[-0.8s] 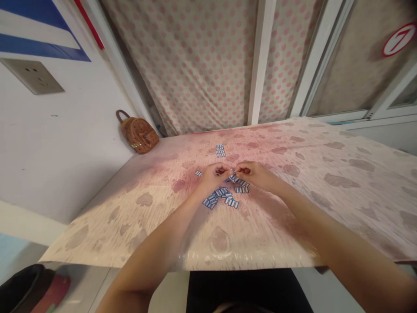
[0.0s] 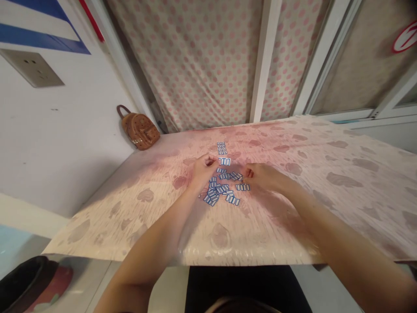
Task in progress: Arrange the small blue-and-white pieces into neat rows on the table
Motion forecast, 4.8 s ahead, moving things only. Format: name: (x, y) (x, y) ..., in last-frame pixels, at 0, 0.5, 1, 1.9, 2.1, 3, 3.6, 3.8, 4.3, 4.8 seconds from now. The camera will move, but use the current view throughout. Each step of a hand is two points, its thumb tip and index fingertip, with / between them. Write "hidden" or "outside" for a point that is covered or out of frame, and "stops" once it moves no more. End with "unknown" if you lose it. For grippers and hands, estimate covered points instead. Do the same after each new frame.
blue-and-white label strip: (225, 161) (224, 162) (223, 160) (222, 161) (216, 157) stops
left hand: (221, 161)/(219, 162) (219, 161)/(218, 162) (218, 160)/(217, 161) (217, 161)/(217, 161) (212, 158)/(211, 158) stops
right hand: (246, 180)/(247, 179) (238, 183)/(239, 180) (233, 193)/(235, 194) (244, 172)/(236, 171) (247, 174)/(242, 174) (235, 179)/(231, 175) (233, 181)/(230, 177) (234, 181)/(230, 177) (238, 177)/(233, 180) (233, 181)/(228, 186)

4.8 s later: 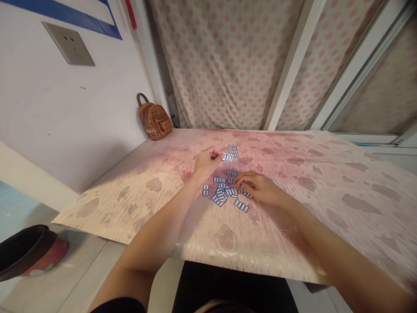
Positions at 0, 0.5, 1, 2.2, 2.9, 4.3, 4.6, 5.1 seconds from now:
blue-and-white label strip: (227, 157) (228, 161) (229, 163) (243, 169) (244, 167) stops
left hand: (222, 157)/(222, 157) (223, 160)/(223, 161) (225, 162)/(224, 162) (240, 167)/(240, 167) (240, 166)/(240, 165) (244, 164)/(244, 164) (245, 164)/(245, 164) (242, 165)/(242, 165)
right hand: (244, 185)/(238, 189) (239, 183)/(238, 181) (244, 175)/(243, 177) (251, 169)/(252, 173) (248, 168)/(249, 172) (253, 163)/(250, 170) (253, 163)/(251, 170) (249, 166)/(252, 172)

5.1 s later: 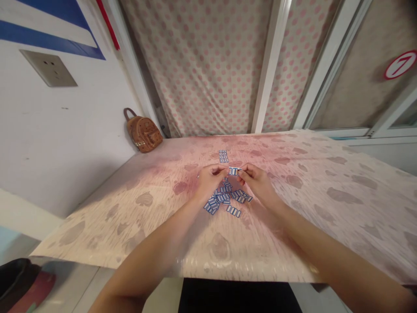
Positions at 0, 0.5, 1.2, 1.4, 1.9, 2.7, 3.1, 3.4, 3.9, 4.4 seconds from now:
blue-and-white label strip: (234, 171) (212, 158) (217, 160) (216, 160) (217, 163) (218, 164) (218, 164) (218, 164) (219, 165) (221, 166)
blue-and-white label strip: hidden hidden hidden hidden hidden (228, 187) (228, 186) (228, 185) (234, 170) (232, 170)
left hand: (230, 170)/(230, 170) (207, 157)/(208, 158) (210, 160)/(213, 161) (210, 160)/(212, 161) (211, 161)/(213, 163) (212, 163)/(214, 164) (212, 163)/(214, 164) (212, 163)/(214, 164) (214, 164)/(216, 165) (215, 165)/(217, 166)
right hand: (236, 171)/(240, 176) (235, 185)/(228, 184) (228, 186)/(227, 179) (228, 185)/(229, 179) (232, 186)/(228, 182) (228, 187)/(225, 184) (229, 186)/(225, 183) (228, 185)/(225, 185) (239, 169)/(237, 166) (236, 168)/(231, 168)

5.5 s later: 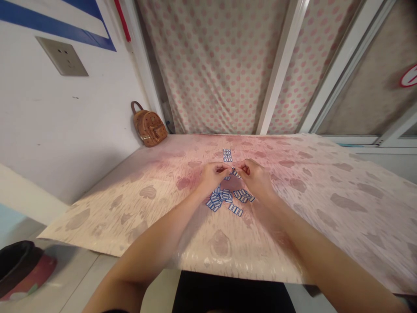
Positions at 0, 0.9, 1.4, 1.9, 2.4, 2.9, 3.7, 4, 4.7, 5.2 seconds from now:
blue-and-white label strip: (235, 172) (234, 168) (234, 166) (226, 164) (226, 165) (226, 163) stops
blue-and-white label strip: hidden hidden hidden (242, 194) (238, 183) (243, 174) hidden hidden hidden hidden
left hand: (233, 170)/(233, 171) (230, 165)/(230, 167) (229, 165)/(229, 166) (221, 162)/(222, 164) (221, 162)/(222, 164) (220, 162)/(221, 164) stops
right hand: (239, 169)/(239, 172) (233, 171)/(231, 163) (235, 169)/(234, 163) (241, 187)/(244, 185) (243, 185)/(241, 185) (247, 176)/(242, 177) (245, 184)/(237, 193) (238, 189)/(225, 199) (230, 195)/(218, 205) (222, 197)/(222, 195)

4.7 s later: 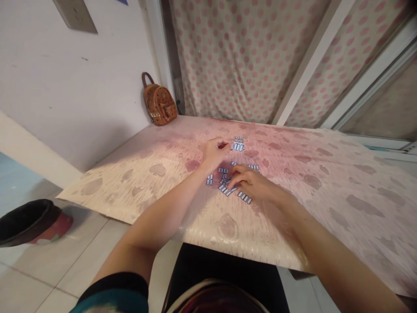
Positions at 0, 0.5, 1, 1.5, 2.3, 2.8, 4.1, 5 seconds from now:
blue-and-white label strip: (238, 147) (238, 148) (238, 147) (237, 148) (238, 146) (238, 149) (247, 160) (249, 157)
blue-and-white label strip: hidden hidden (232, 181) (232, 180) (231, 179) (248, 157) hidden hidden
left hand: (232, 144)/(233, 146) (232, 145)/(233, 147) (231, 145)/(233, 147) (231, 146)/(233, 147) (230, 145)/(233, 146) (232, 147)/(233, 148) (244, 156)/(244, 158) (245, 153)/(243, 155)
right hand: (240, 182)/(227, 190) (231, 183)/(232, 182) (228, 185)/(231, 184) (228, 186)/(231, 183) (233, 182)/(229, 180) (253, 161)/(249, 164) (255, 161)/(255, 165) (248, 162)/(247, 152)

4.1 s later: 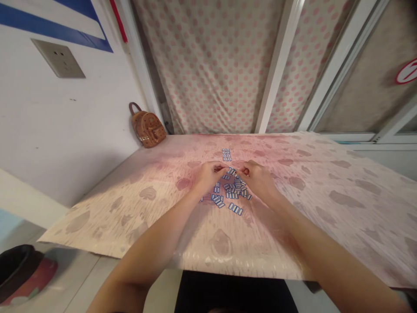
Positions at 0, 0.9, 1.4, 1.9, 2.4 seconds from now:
blue-and-white label strip: (233, 171) (233, 169) (232, 167) (232, 169) (213, 151)
left hand: (229, 169)/(230, 170) (229, 166)/(228, 167) (228, 165)/(228, 166) (228, 167)/(227, 168) (208, 151)/(209, 153)
right hand: (240, 172)/(241, 175) (233, 174)/(231, 165) (237, 167)/(236, 171) (236, 169)/(238, 175) (255, 164)/(256, 170)

